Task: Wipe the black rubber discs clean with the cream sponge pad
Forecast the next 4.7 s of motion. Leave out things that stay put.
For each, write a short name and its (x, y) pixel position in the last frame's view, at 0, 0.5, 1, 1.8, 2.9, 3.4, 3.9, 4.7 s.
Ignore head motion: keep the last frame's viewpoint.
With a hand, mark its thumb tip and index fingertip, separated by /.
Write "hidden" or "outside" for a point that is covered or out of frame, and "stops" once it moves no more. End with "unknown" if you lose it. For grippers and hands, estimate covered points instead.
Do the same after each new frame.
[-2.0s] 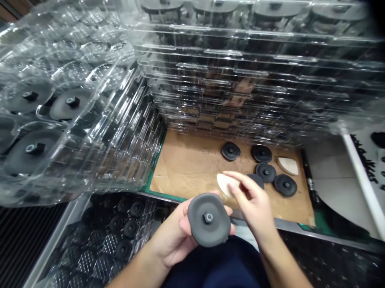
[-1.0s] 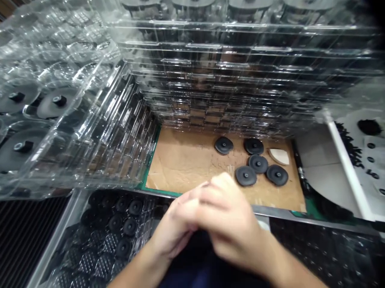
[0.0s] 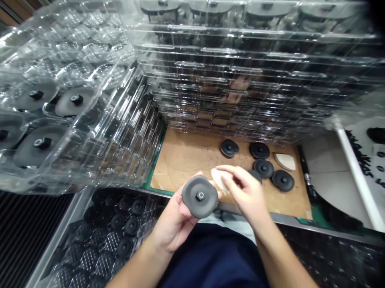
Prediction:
black rubber disc: (200, 197) (208, 196) (212, 209) (97, 264) hidden hidden hidden hidden
black rubber disc: hidden hidden hidden hidden hidden outside (221, 203) (171, 180)
cream wedge sponge pad: (220, 179) (206, 178) (206, 178) (206, 178) (206, 178) (206, 178) (206, 178) (201, 187)
left hand: (199, 209)/(202, 175) (212, 214)/(186, 163) (200, 208)/(205, 218) (99, 251)/(92, 248) unknown
right hand: (222, 176)/(215, 172) (227, 197)/(223, 183) (227, 206)/(226, 225) (204, 208)/(211, 214) outside outside (214, 224)/(220, 179) (202, 188)/(199, 183)

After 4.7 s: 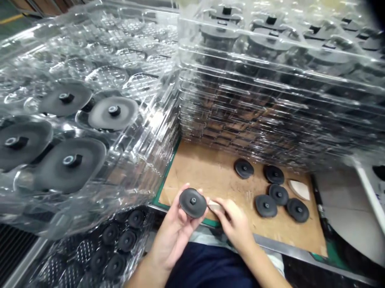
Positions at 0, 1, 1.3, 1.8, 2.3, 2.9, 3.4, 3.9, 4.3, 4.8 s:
black rubber disc: (193, 202) (202, 237) (230, 249) (275, 266) (267, 266) (221, 208) (222, 219) (241, 236) (245, 232) (243, 214)
cream wedge sponge pad: (215, 207) (200, 262) (230, 271) (279, 234) (248, 228) (232, 224) (237, 240) (250, 214) (269, 244) (260, 209)
left hand: (183, 209)/(189, 188) (209, 255)/(207, 207) (238, 279)/(228, 215) (286, 284)/(266, 239) (265, 259)/(255, 222) (217, 211)/(212, 190) (232, 224)/(222, 199) (261, 245)/(237, 202) (258, 243)/(237, 203) (252, 224)/(230, 192)
right hand: (217, 209)/(212, 203) (209, 258)/(191, 250) (248, 277)/(229, 267) (290, 242)/(260, 241) (282, 239)/(256, 237) (231, 228)/(228, 213) (240, 231)/(225, 223) (273, 243)/(249, 229) (288, 257)/(271, 243) (260, 215)/(250, 207)

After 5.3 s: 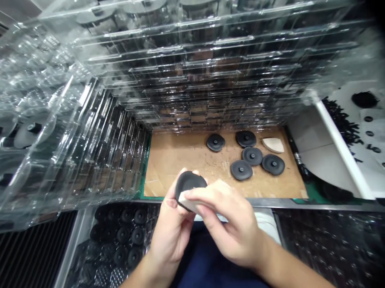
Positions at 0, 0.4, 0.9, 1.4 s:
black rubber disc: (190, 189) (187, 187) (188, 188) (200, 204)
cream wedge sponge pad: (189, 202) (201, 202) (221, 212) (201, 188)
left hand: (191, 195)/(184, 172) (192, 191)/(181, 168) (188, 192)/(184, 171) (201, 199)/(196, 176)
right hand: (207, 208)/(192, 204) (211, 204)/(199, 207) (215, 195)/(206, 201) (221, 195)/(205, 181)

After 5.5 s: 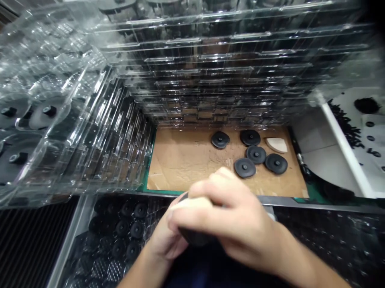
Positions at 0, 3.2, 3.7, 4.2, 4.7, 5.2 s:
black rubber disc: hidden outside (348, 89) (213, 191) (174, 182) (178, 181)
cream wedge sponge pad: hidden hidden (202, 169) (202, 169) (202, 175) (166, 185)

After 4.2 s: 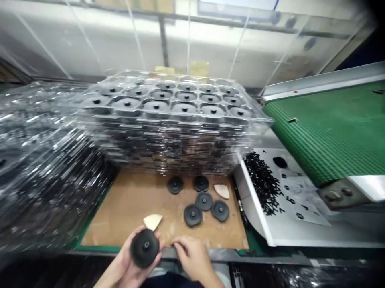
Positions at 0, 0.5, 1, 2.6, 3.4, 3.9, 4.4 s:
black rubber disc: (145, 247) (105, 237) (108, 235) (102, 266) (107, 232) (99, 251) (110, 279)
cream wedge sponge pad: (153, 222) (152, 226) (89, 241) hidden (86, 247) (123, 252) hidden
left hand: (132, 238)/(143, 231) (85, 241)/(108, 220) (94, 247)/(116, 221) (112, 256)/(131, 232) (96, 240)/(116, 217) (72, 271)/(115, 226) (108, 260)/(140, 242)
right hand: (176, 246)/(168, 250) (146, 232)/(141, 226) (88, 248)/(78, 238) (97, 240)/(82, 245) (89, 243)/(79, 238) (119, 256)/(112, 246) (114, 247)/(99, 255)

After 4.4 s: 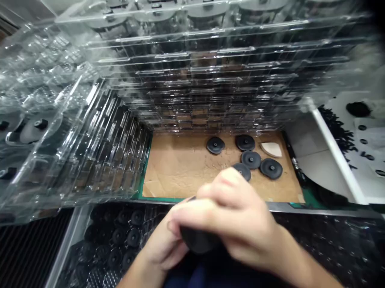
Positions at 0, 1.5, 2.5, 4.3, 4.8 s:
black rubber disc: (199, 230) (187, 222) (178, 206) hidden (176, 203)
cream wedge sponge pad: hidden (184, 206) (165, 221) (182, 200) (177, 207)
left hand: (194, 215)/(211, 197) (176, 232)/(197, 200) (178, 216)/(178, 185) unknown
right hand: (203, 206)/(183, 211) (203, 209)/(181, 215) (175, 236)/(155, 235) (186, 223)/(169, 226) (201, 192)/(197, 195)

